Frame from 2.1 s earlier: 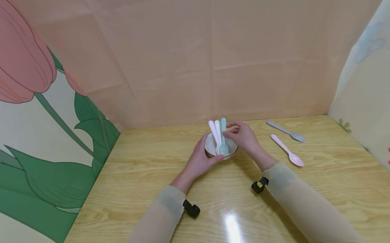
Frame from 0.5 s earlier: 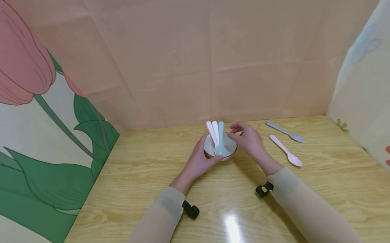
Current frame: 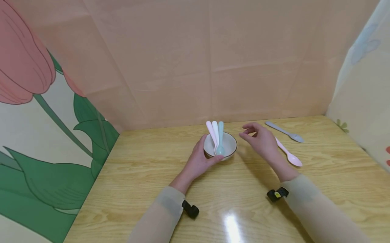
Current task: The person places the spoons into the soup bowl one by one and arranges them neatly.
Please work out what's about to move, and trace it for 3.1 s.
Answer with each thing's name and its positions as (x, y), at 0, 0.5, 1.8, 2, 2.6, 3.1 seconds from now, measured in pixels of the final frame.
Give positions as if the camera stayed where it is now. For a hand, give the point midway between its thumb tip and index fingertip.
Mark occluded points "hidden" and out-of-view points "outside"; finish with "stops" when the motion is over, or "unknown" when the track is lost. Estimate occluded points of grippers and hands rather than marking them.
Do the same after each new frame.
right hand: (249, 131) (263, 131) (284, 134) (285, 136) (287, 140) (288, 142)

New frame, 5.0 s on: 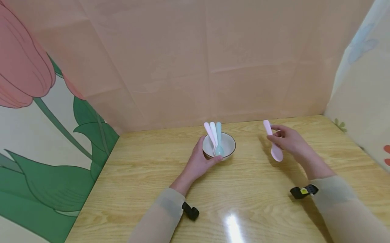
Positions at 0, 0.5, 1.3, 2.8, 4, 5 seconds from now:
pink plastic spoon: (272, 141) (260, 135) (244, 130) (225, 134) (223, 137) (221, 139)
right hand: (277, 132) (265, 125) (250, 120) (233, 122) (231, 126) (231, 129)

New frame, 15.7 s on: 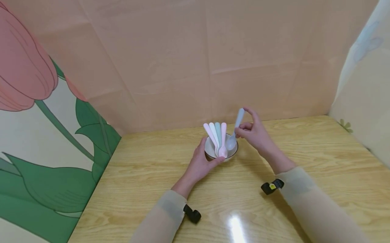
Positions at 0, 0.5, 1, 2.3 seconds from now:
gray-blue plastic spoon: (236, 129) (231, 133) (228, 137) (226, 140)
right hand: (247, 118) (242, 122) (238, 126) (236, 131)

